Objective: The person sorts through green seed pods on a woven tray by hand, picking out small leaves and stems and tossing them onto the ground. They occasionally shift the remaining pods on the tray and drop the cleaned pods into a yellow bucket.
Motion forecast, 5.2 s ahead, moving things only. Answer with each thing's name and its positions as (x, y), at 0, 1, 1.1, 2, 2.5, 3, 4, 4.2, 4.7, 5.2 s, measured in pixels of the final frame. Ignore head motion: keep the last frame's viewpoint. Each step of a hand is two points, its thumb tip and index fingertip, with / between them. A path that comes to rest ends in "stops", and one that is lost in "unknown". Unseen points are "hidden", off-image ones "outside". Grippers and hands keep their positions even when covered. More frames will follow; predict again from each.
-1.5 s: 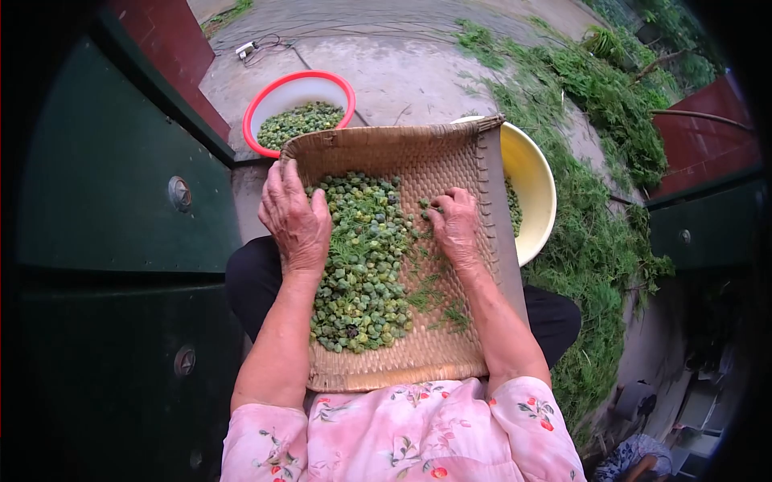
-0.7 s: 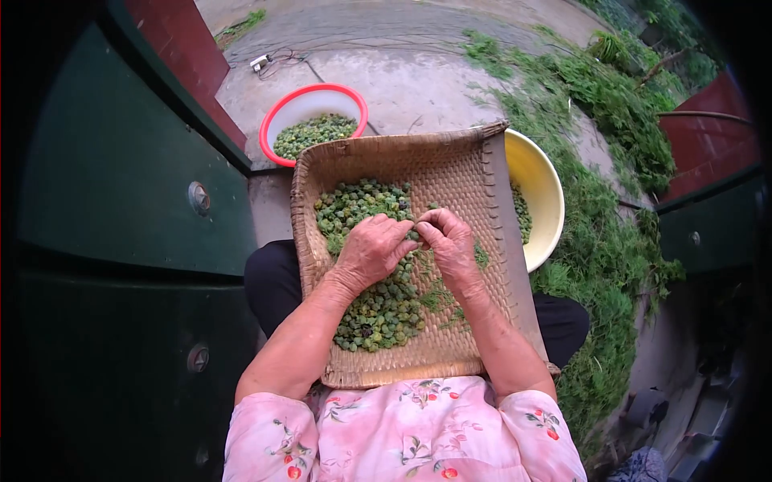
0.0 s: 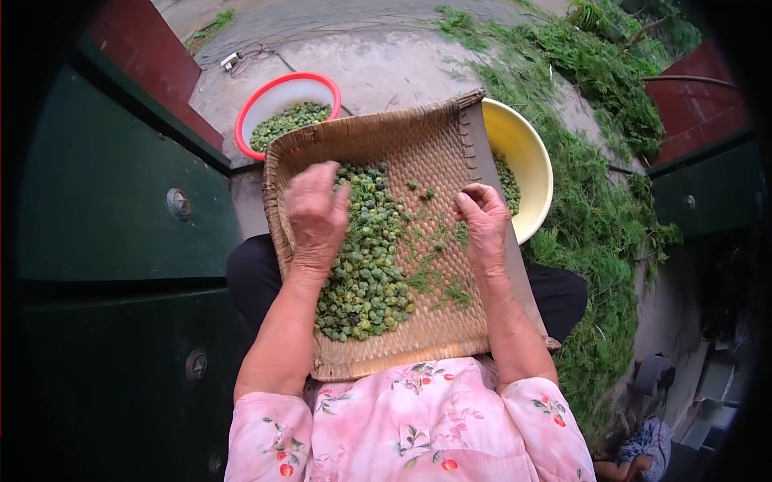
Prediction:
first handful of green seed pods: (472, 205) (474, 236) (478, 223) (421, 181) (495, 174) hidden hidden hidden hidden hidden
second handful of green seed pods: hidden hidden hidden hidden hidden (409, 211) (408, 204) (410, 205) (407, 212) (431, 203)
left hand: (347, 193)/(331, 165) (305, 189)/(289, 175) stops
right hand: (460, 194)/(461, 190) (464, 241)/(461, 232) (471, 223)/(468, 214) (416, 186)/(416, 177) (485, 176)/(487, 161) (407, 215)/(412, 210) (408, 207)/(406, 201) (406, 206)/(405, 201) (400, 212)/(402, 209) (429, 194)/(427, 187)

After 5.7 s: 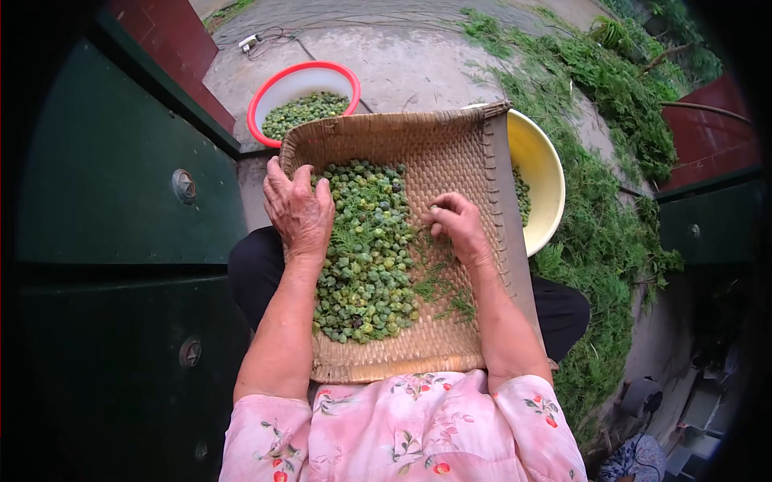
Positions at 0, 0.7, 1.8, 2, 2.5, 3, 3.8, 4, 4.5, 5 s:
second handful of green seed pods: (439, 213) (447, 218) (435, 224) (444, 215) (431, 223) (445, 211) (452, 207) (487, 225) (479, 250) (522, 190)
right hand: (432, 210)/(431, 204) (440, 220)/(437, 211) (423, 227)/(425, 221) (439, 210)/(437, 206) (417, 225)/(416, 222) (445, 203)/(443, 197) (456, 196)/(451, 189) (469, 224)/(469, 219) (473, 252)/(473, 241) (516, 203)/(514, 191)

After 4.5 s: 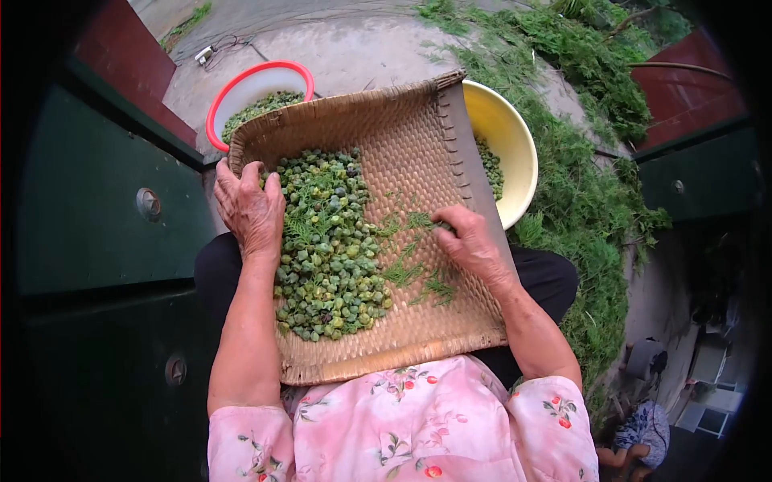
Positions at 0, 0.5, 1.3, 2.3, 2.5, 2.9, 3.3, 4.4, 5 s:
second handful of green seed pods: (446, 225) (485, 155) hidden hidden hidden hidden hidden hidden hidden
third handful of green seed pods: hidden hidden (389, 233) (423, 196) (412, 206) (424, 204) hidden hidden (450, 218)
right hand: (440, 228)/(439, 216) (480, 170)/(475, 158) (392, 231)/(389, 223) (418, 201)/(414, 191) (410, 206)/(409, 201) (424, 205)/(424, 199) (425, 207)/(425, 210) (434, 217)/(433, 217) (441, 223)/(440, 212)

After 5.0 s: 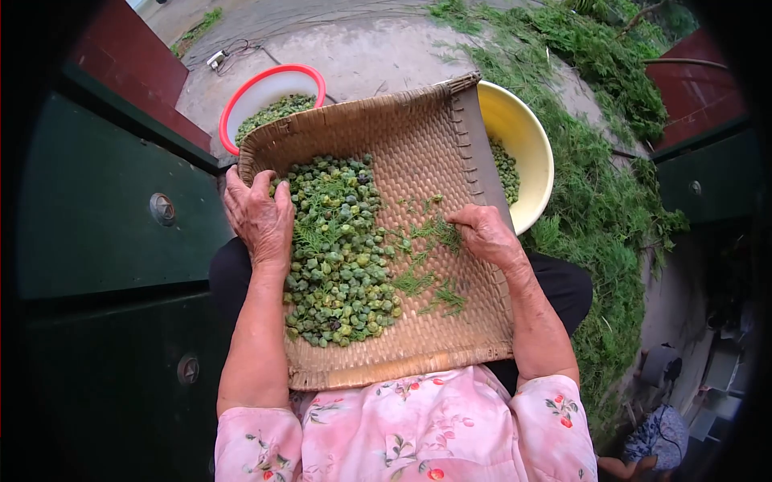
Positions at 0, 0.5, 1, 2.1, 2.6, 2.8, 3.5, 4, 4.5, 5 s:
third handful of green seed pods: (462, 225) (440, 191) (441, 208) (402, 224) (403, 228) (425, 212) hidden hidden hidden hidden
fourth handful of green seed pods: hidden hidden hidden hidden hidden hidden hidden (384, 229) (415, 223) (407, 247)
right hand: (453, 231)/(452, 219) (443, 194)/(439, 183) (429, 214)/(425, 207) (400, 232)/(401, 216) (396, 231)/(391, 225) (420, 210)/(416, 206) (533, 178)/(526, 174) (384, 237)/(383, 223) (418, 226)/(410, 218) (407, 250)/(404, 237)

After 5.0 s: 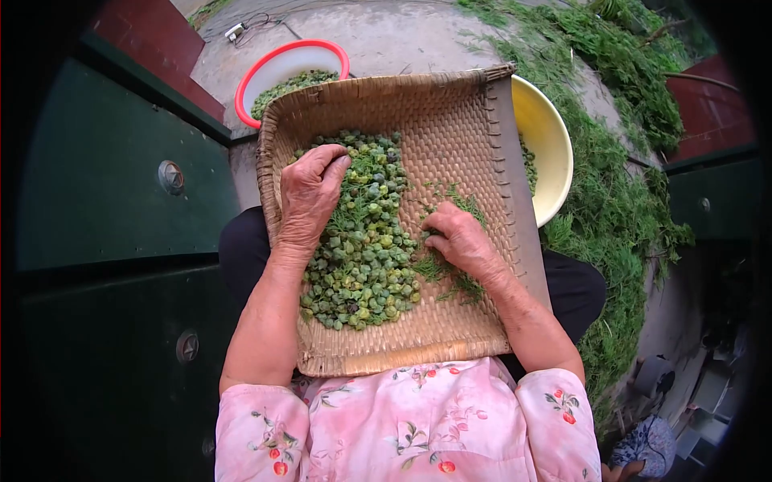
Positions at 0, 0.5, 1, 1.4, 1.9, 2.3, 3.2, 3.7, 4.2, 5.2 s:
fourth handful of green seed pods: (432, 231) (442, 208) (414, 241) (418, 230) (412, 237) (434, 222) (411, 227) (428, 220) (445, 217) (456, 205)
right hand: (431, 235)/(430, 221) (440, 210)/(440, 199) (412, 243)/(413, 232) (416, 239)/(413, 218) (413, 249)/(410, 229) (434, 229)/(430, 211) (403, 235)/(405, 221) (417, 222)/(417, 217) (440, 207)/(437, 205) (441, 211)/(440, 202)

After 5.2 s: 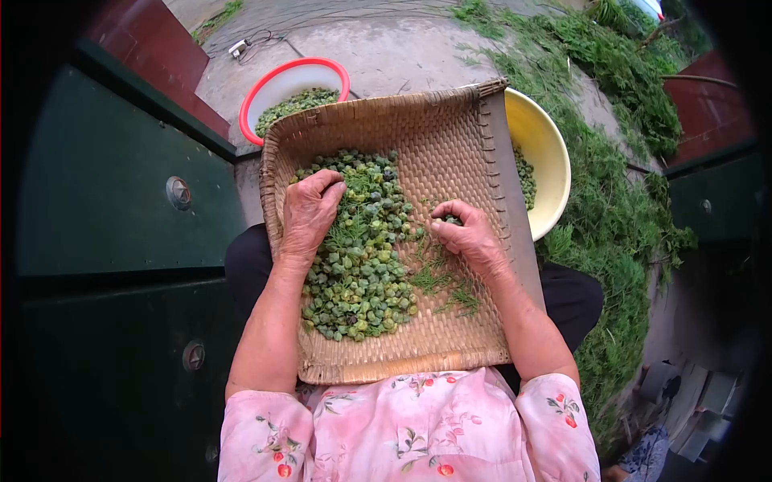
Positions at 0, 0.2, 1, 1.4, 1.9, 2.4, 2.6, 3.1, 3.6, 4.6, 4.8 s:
fourth handful of green seed pods: (450, 221) (435, 225) (534, 196) (542, 197) hidden hidden hidden hidden hidden hidden hidden
fifth handful of green seed pods: hidden hidden hidden hidden hidden hidden (407, 220) (399, 229) (400, 229) (402, 240) (399, 240)
left hand: (342, 184)/(340, 179) (341, 184)/(340, 178) (332, 176)/(330, 170) (334, 179)/(332, 173) (335, 180)/(333, 174) (335, 182)/(333, 175) (336, 182)/(334, 175) (339, 182)/(337, 177) (338, 183)/(337, 178) (385, 190)/(406, 207) (374, 193)/(408, 209)
right hand: (435, 227)/(435, 218) (431, 227)/(424, 218) (544, 178)/(542, 172) (554, 183)/(552, 179) (513, 192)/(513, 179) (420, 223)/(420, 196) (404, 236)/(404, 201) (399, 245)/(394, 219) (400, 243)/(395, 220) (409, 249)/(400, 222) (432, 224)/(423, 205)

